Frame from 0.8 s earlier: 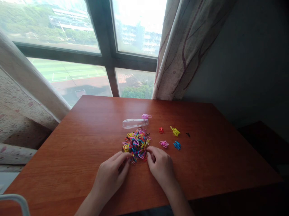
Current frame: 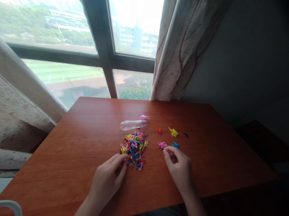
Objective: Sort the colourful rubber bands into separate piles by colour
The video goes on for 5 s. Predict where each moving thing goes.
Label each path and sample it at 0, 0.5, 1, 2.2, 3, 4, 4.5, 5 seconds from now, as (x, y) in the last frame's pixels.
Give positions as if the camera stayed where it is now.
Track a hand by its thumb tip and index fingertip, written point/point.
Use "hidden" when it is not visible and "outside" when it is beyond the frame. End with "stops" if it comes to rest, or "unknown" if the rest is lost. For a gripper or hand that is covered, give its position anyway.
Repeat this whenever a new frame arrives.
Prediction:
black rubber band: (164, 149) (189, 136) hidden hidden hidden hidden hidden hidden
pink rubber band: (140, 166) (140, 166) (140, 166) (140, 167) (159, 146) hidden hidden hidden
left hand: (126, 162)/(130, 159) (125, 163)/(129, 159) (126, 163)/(129, 160) (137, 168)/(138, 169) (155, 148)/(154, 151) (132, 169)/(136, 167) (131, 168)/(136, 166) (135, 169)/(140, 165)
right hand: (167, 151)/(165, 152) (192, 136)/(192, 137) (178, 144)/(177, 145) (153, 161)/(150, 163) (155, 162)/(152, 166) (151, 163)/(148, 164) (150, 164)/(147, 163) (146, 167)/(142, 164)

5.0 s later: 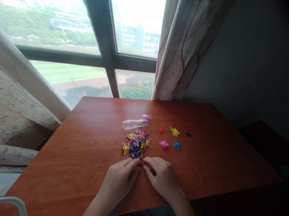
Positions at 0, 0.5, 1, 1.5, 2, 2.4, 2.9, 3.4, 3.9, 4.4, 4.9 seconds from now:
blue rubber band: (140, 164) (142, 164) (144, 161) (141, 164) (176, 148) (178, 146) hidden hidden hidden hidden hidden
red rubber band: (144, 161) (144, 161) (144, 161) (144, 161) (144, 161) (144, 161) (144, 161) (144, 160) (146, 160) (147, 149) (161, 128)
left hand: (137, 167)/(141, 163) (135, 166)/(138, 166) (135, 166)/(139, 164) (135, 166)/(139, 165) (134, 165)/(139, 162) (134, 165)/(138, 162) (139, 164)/(140, 164) (140, 162)/(141, 162) (142, 161)/(142, 162) (146, 151)/(146, 152) (159, 128)/(158, 129)
right hand: (147, 166)/(143, 162) (148, 164)/(144, 165) (149, 163)/(146, 164) (146, 166)/(142, 167) (178, 153)/(176, 152) (181, 149)/(180, 147) (157, 161)/(152, 161) (157, 159)/(153, 159) stops

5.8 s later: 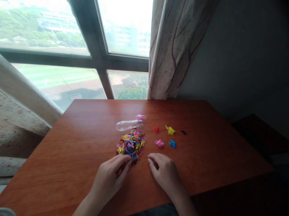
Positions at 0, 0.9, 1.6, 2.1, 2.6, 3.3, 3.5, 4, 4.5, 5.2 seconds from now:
red rubber band: hidden (140, 157) (137, 159) (137, 160) (140, 158) (156, 129) hidden hidden hidden hidden
right hand: (152, 159)/(148, 160) (144, 158)/(141, 156) (143, 160)/(140, 162) (143, 160)/(141, 164) (145, 159)/(143, 163) (160, 129)/(159, 132) (157, 139)/(155, 141) (142, 163)/(139, 165) (138, 165)/(136, 168) (138, 166)/(136, 169)

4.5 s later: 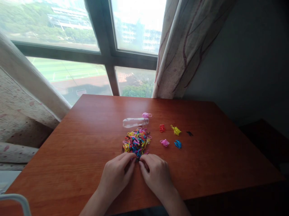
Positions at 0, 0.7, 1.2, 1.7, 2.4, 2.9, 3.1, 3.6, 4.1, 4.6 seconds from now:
black rubber band: (138, 160) (138, 161) (144, 163) (142, 162) (153, 160) (152, 160) (152, 159) (183, 139) (191, 134) hidden
left hand: (133, 160)/(137, 159) (132, 160)/(136, 158) (124, 166)/(127, 163) (137, 168)/(141, 164) (143, 157)/(145, 156) (136, 160)/(138, 158) (130, 168)/(128, 165) (130, 165)/(129, 167) (129, 168)/(130, 168) (128, 169)/(130, 169)
right hand: (143, 162)/(141, 165) (142, 163)/(140, 166) (150, 164)/(147, 168) (146, 164)/(145, 168) (158, 162)/(156, 164) (158, 162)/(156, 165) (158, 162)/(156, 165) (186, 143)/(185, 143) (194, 134)/(193, 134) (157, 161)/(153, 161)

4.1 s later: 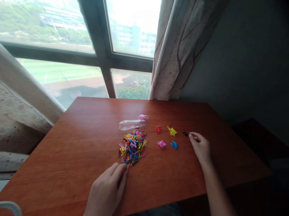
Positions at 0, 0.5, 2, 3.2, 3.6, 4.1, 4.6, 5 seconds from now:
pink rubber band: (128, 166) (128, 168) (157, 140) (157, 140) (157, 140) (157, 140) hidden hidden
pink rubber band: (143, 155) (143, 155) (143, 155) (143, 155) (143, 156) (142, 157) (159, 142) (157, 138)
left hand: (126, 171)/(127, 171) (125, 172)/(127, 172) (150, 144)/(150, 146) (128, 171)/(132, 169) stops
right hand: (190, 135)/(189, 135) (154, 163)/(150, 163) (153, 164)/(148, 165) (151, 157)/(147, 154) (149, 156)/(145, 155) (148, 157)/(146, 160) (162, 143)/(161, 144) (157, 152)/(154, 152)

